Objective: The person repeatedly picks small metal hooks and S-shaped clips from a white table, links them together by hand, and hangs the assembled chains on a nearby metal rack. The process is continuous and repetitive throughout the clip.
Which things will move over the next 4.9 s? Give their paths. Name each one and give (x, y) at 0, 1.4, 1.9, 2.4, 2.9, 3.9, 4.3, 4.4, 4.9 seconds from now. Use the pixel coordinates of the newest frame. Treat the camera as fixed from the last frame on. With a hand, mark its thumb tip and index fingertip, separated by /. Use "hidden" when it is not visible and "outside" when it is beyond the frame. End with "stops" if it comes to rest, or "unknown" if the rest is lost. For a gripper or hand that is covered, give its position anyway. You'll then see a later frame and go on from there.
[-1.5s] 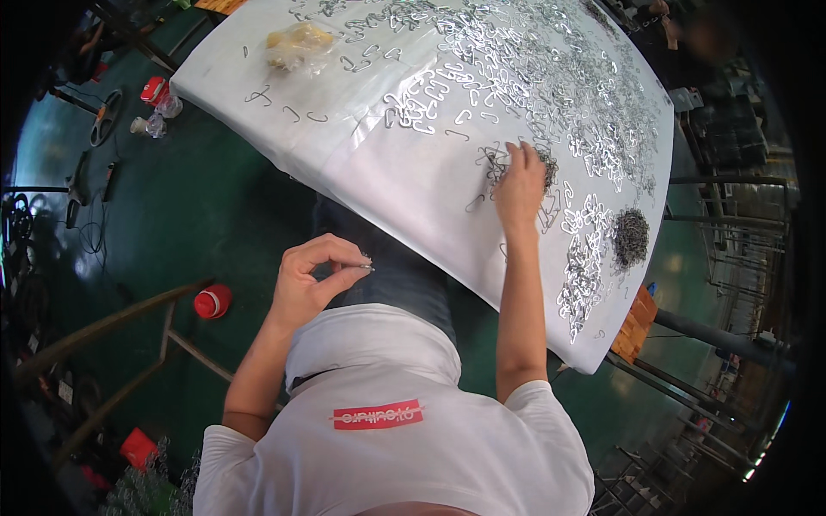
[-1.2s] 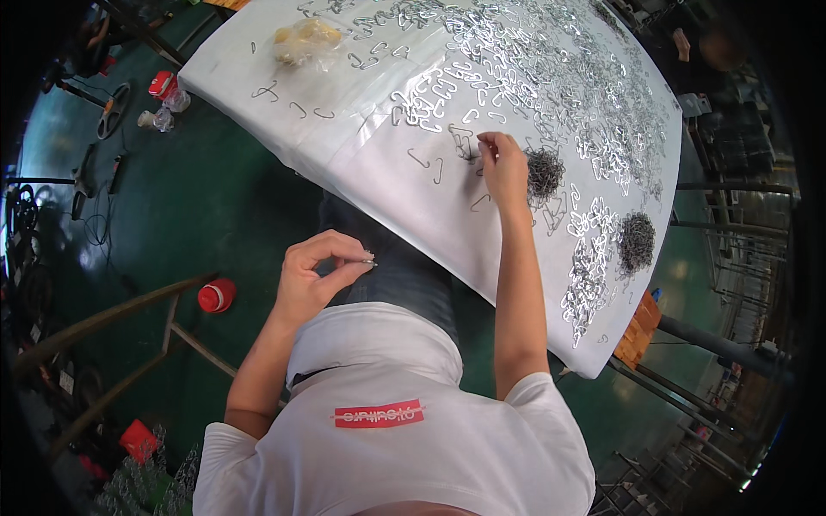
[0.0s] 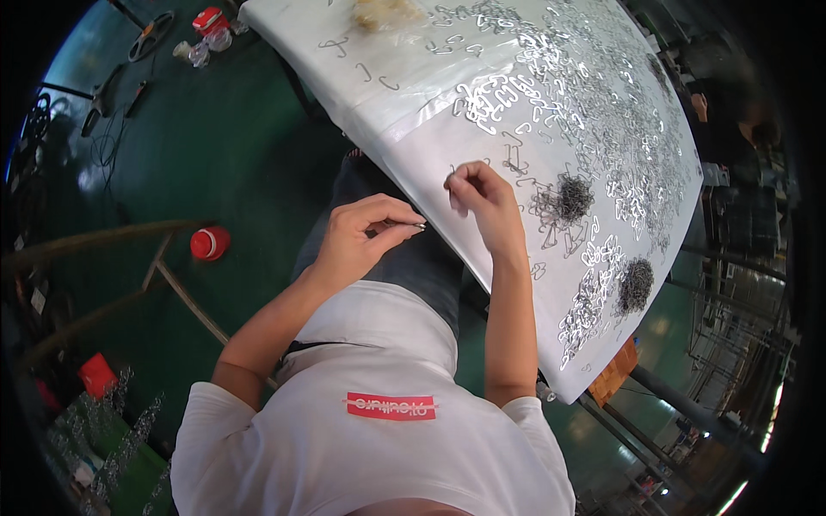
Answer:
long chain of metal hooks and clips: (418, 226) (424, 219) (450, 211) (433, 210) (428, 210) (422, 208) (426, 217) (425, 220) (442, 216)
left hand: (410, 229)/(417, 217) (458, 112)/(461, 108) (443, 208)/(453, 200) (422, 209)/(431, 200) (413, 210)/(427, 201) (435, 158)/(441, 149) (480, 127)/(483, 123) (479, 120)/(480, 118) (439, 206)/(444, 196)
right hand: (454, 180)/(452, 182) (437, 225)/(440, 220) (441, 222)/(446, 219) (520, 169)/(523, 167) (519, 172)/(512, 171) (448, 214)/(456, 213) (431, 226)/(439, 223) (430, 227)/(437, 224) (438, 225)/(448, 222)

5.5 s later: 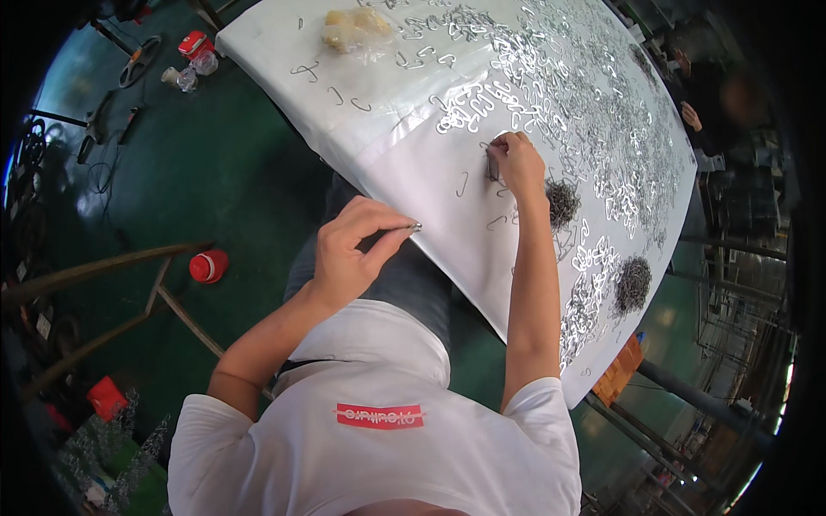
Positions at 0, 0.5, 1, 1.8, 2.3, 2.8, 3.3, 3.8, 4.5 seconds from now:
long chain of metal hooks and clips: (416, 228) (411, 224) (413, 226) (394, 222) (387, 237) (411, 229) (402, 214) (390, 215) (393, 225)
left hand: (403, 232)/(407, 223) (403, 228)/(406, 220) (400, 228)/(404, 220) (430, 113)/(434, 104) (414, 109)/(416, 101) (407, 219)/(409, 209) (392, 218)/(395, 208) (381, 219)/(384, 209) (384, 228)/(386, 219)
right hand: (494, 145)/(499, 144) (451, 210)/(461, 206) (428, 225)/(443, 223) (417, 226)/(436, 231) (404, 239)/(419, 244) (413, 234)/(426, 238) (505, 178)/(507, 177) (492, 180)/(497, 180) (493, 195)/(495, 194)

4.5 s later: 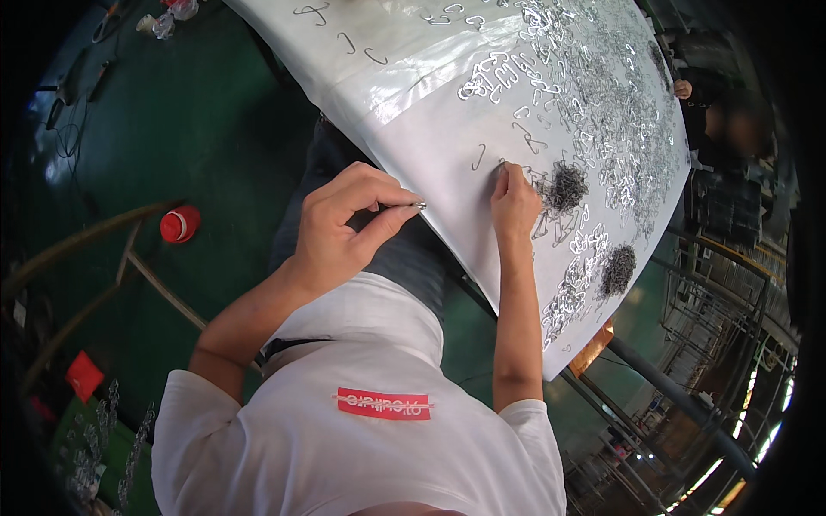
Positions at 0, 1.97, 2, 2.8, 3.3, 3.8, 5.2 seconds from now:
long chain of metal hooks and clips: (419, 206) (437, 201) (438, 200) (395, 210) (393, 204) (404, 171) (260, 57)
left hand: (407, 208)/(413, 199) (421, 215)/(427, 209) (421, 214)/(428, 207) (488, 93)/(484, 81) (437, 142)/(440, 133) (412, 190)/(415, 182) (148, 89)/(132, 84)
right hand: (503, 169)/(505, 169) (448, 208)/(451, 209) (448, 208)/(452, 208) (420, 228)/(426, 224) (426, 217)/(433, 214) (442, 185)/(447, 178) (141, 46)/(155, 42)

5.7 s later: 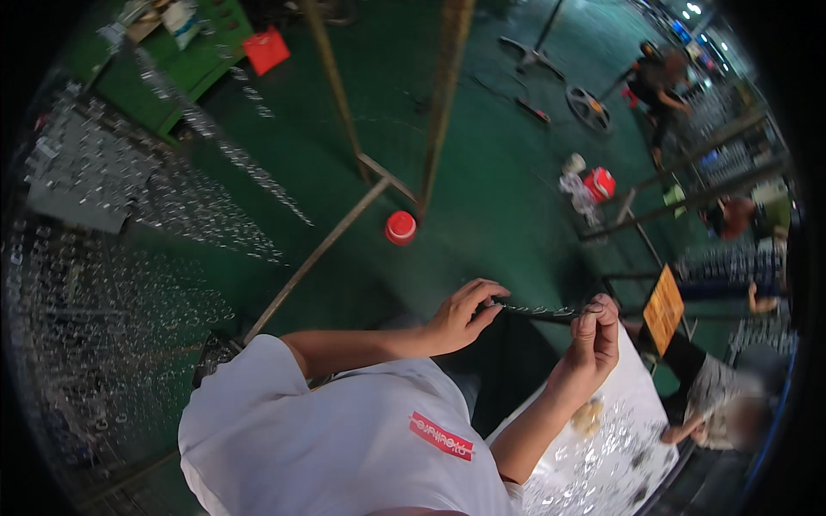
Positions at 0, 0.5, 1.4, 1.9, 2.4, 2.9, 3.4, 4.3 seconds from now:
long chain of metal hooks and clips: (539, 310) (414, 131) (213, 21) (210, 31) (194, 37) (209, 56) stops
short chain of metal hooks and clips: hidden hidden hidden hidden hidden hidden (296, 143) (338, 147)
left hand: (495, 310)/(507, 293) (401, 256)/(406, 252) (347, 315)/(346, 314) (374, 344)/(373, 346) (378, 339)/(377, 341) (385, 342)/(383, 346) (405, 354)/(404, 356) (354, 328)/(354, 328)
right hand: (583, 312)/(584, 310) (455, 57)/(452, 55) outside unknown

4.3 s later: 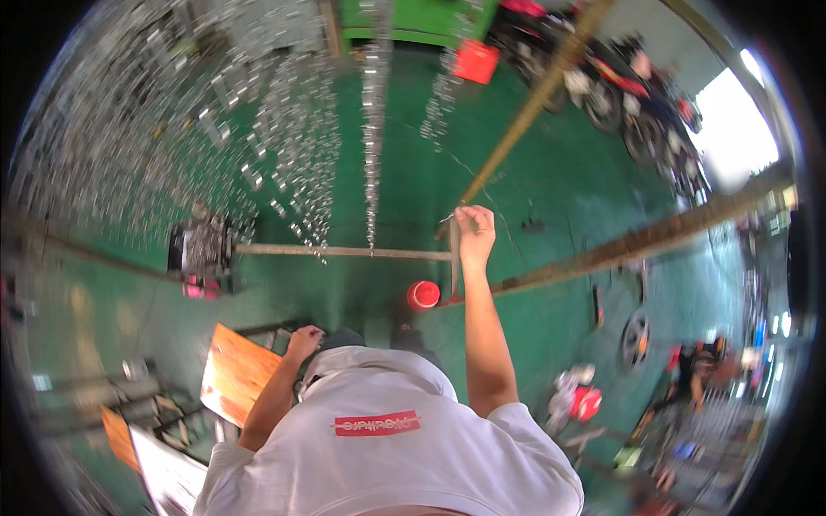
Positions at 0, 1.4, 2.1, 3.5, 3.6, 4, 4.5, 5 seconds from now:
short chain of metal hooks and clips: (447, 219) outside outside outside outside outside outside outside
left hand: (320, 334)/(320, 333) outside outside outside outside outside outside outside
right hand: (457, 211)/(461, 209) outside outside outside outside outside outside outside

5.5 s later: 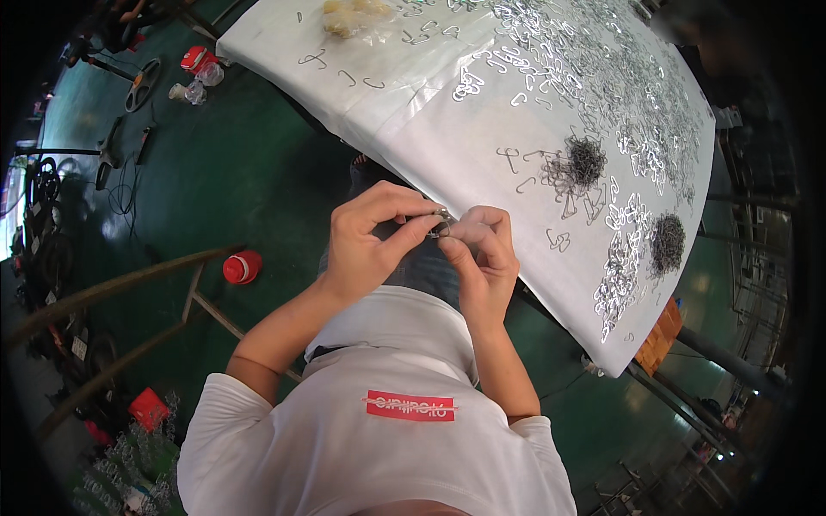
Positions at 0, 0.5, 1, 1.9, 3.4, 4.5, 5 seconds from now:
short chain of metal hooks and clips: (440, 227) (426, 227) (428, 217) (433, 224) (444, 225) (436, 216) (423, 212)
left hand: (428, 220)/(433, 204) (417, 232)/(422, 220) (419, 223)/(423, 211) (467, 90)/(459, 85) (433, 224)/(436, 211) (428, 218)/(425, 209) (432, 151)/(431, 131)
right hand: (439, 242)/(445, 235) (506, 169)/(515, 166) (465, 205)/(462, 205) (444, 231)/(447, 226) (435, 239)/(441, 232) (455, 212)/(455, 212) (454, 215)/(456, 211)

